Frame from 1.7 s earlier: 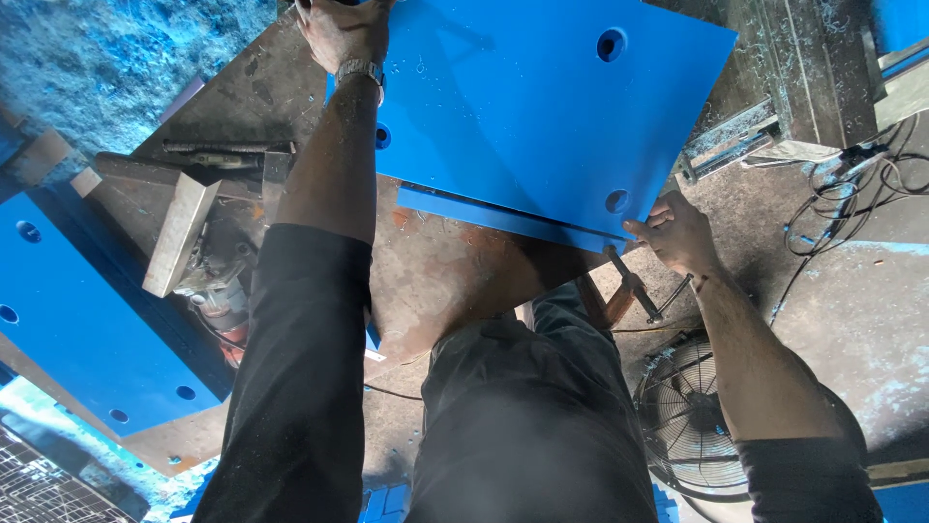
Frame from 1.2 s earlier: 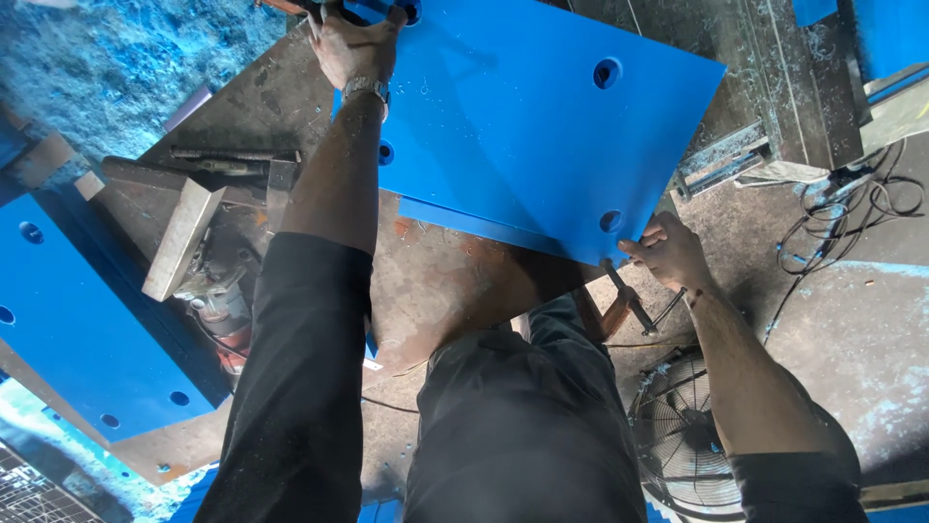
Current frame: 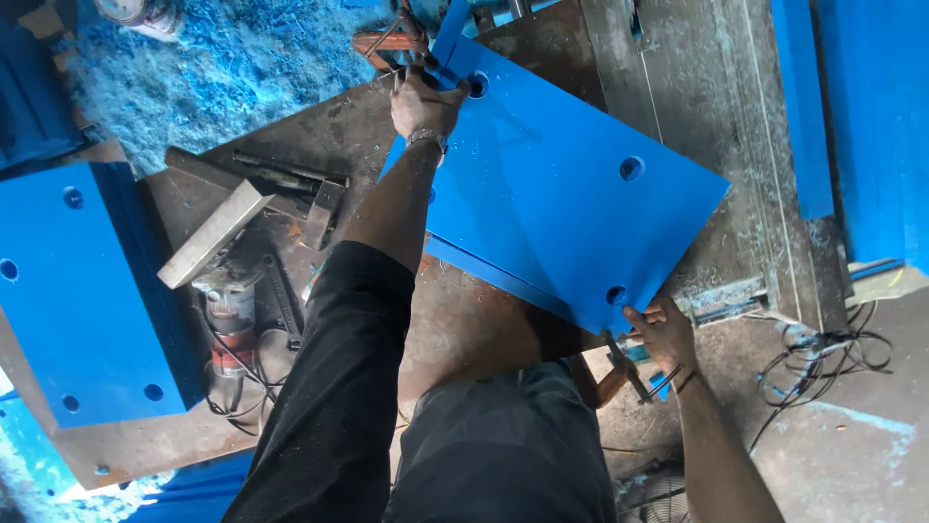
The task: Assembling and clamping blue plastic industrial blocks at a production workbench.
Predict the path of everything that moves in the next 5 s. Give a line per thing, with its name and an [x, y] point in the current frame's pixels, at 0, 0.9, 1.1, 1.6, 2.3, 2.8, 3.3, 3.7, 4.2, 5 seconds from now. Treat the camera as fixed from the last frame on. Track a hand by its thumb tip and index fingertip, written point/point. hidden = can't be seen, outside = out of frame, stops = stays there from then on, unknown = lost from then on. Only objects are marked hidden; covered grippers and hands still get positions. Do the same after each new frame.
blue plastic plate with four holes: [544, 189] [554, 160] [559, 152] [551, 140] [576, 104] [580, 112] [575, 105] [570, 108] [563, 107] [565, 99]
left hand: [464, 85]/[434, 95] [473, 69]/[430, 58] [476, 61]/[439, 58] [466, 60]/[432, 64] [436, 98]/[421, 79] [437, 102]/[431, 85] [430, 112]/[434, 89] [423, 121]/[429, 94] [420, 118]/[428, 102] [411, 143]/[398, 109]
right hand: [629, 312]/[640, 314] [657, 288]/[668, 288] [660, 280]/[673, 282] [661, 258]/[674, 262] [687, 205]/[688, 214] [698, 231]/[703, 237] [693, 217]/[699, 231] [687, 220]/[692, 232] [680, 220]/[690, 233] [669, 219]/[681, 225]

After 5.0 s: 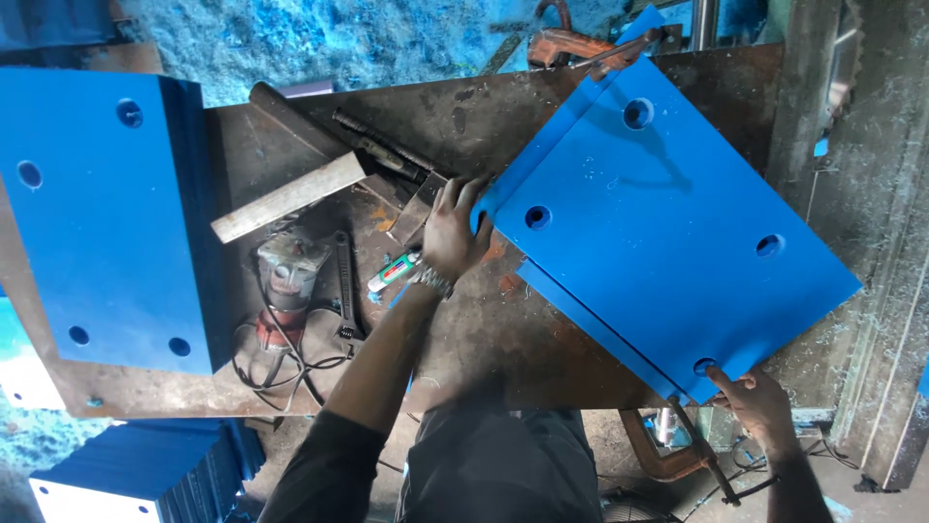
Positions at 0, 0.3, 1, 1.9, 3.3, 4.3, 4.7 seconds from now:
blue plastic plate with four holes: [671, 238] [673, 236] [638, 262] [596, 265] [612, 267] [620, 255] [641, 240]
left hand: [486, 218]/[487, 178] [472, 238]/[468, 203] [530, 208]/[531, 178] [540, 170]/[542, 141] [491, 307]/[495, 249] [487, 290]/[491, 232] [563, 149]/[521, 107]
right hand: [711, 377]/[718, 384] [711, 373]/[719, 386] [754, 437]/[767, 433] [591, 406]/[608, 392] [587, 382]/[624, 384] [600, 386]/[633, 378] [604, 374]/[644, 363]

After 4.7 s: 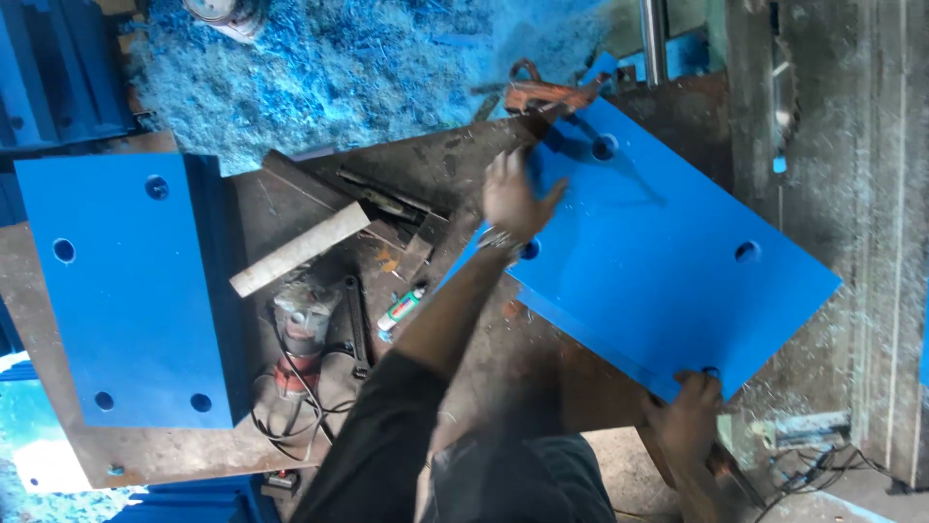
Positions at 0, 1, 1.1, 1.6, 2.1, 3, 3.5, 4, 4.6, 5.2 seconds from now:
blue plastic plate with four holes: [656, 256] [651, 272] [653, 267] [657, 282] [656, 288] [646, 287] [652, 257] [650, 246] [647, 242] [627, 249]
left hand: [565, 179]/[519, 147] [524, 319]/[523, 267] [527, 319]/[522, 267] [519, 334]/[525, 276] [534, 350]/[536, 282] [514, 330]/[522, 267] [525, 312]/[520, 254] [507, 288]/[522, 248] [519, 306]/[515, 242] [496, 294]/[499, 235]
right hand: [642, 395]/[682, 379] [650, 413]/[690, 389] [650, 408]/[691, 389] [660, 412]/[682, 407] [583, 412]/[622, 401] [633, 419]/[687, 391] [648, 402]/[697, 359] [656, 389]/[705, 347] [649, 385]/[696, 339] [619, 388]/[669, 348]

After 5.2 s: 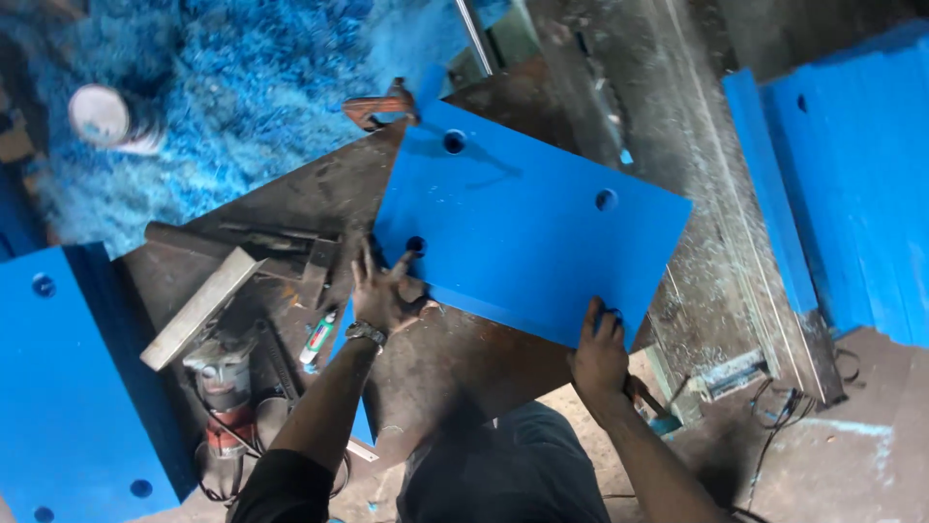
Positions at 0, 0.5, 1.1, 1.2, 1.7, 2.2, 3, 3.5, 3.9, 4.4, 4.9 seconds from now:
left hand: [430, 305]/[414, 251] [430, 305]/[409, 250] [732, 517]/[731, 490] [723, 506]/[712, 480] [774, 472]/[766, 451] [898, 373]/[899, 347] [921, 288]/[919, 255] outside/[923, 240] [896, 270]/[895, 265] [852, 394]/[825, 380] [671, 461]/[646, 457]
right hand: [574, 355]/[596, 301] [531, 375]/[554, 326] [630, 490]/[638, 470] [635, 490]/[642, 471] [704, 474]/[704, 466] [882, 379]/[859, 377] [822, 222]/[804, 219] [854, 208]/[832, 205] [910, 210]/[890, 210] [899, 317]/[899, 312] [691, 399]/[684, 387]

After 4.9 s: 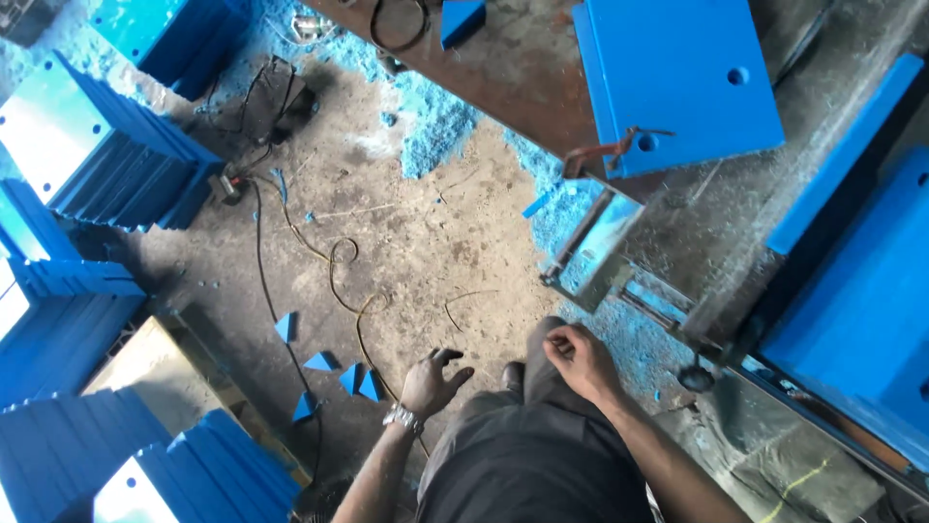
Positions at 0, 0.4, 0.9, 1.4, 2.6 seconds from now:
blue plastic plate with four holes: [682, 51] [682, 51] [682, 51] [631, 82] [627, 88]
left hand: [471, 372]/[458, 356] [448, 264]/[440, 252] [462, 51]/[471, 15] [504, 24]/outside [518, 23]/outside
right hand: [546, 348]/[552, 341] [507, 211]/[513, 208] [532, 115]/[565, 101] [536, 145]/[591, 124] [539, 142]/[599, 134]

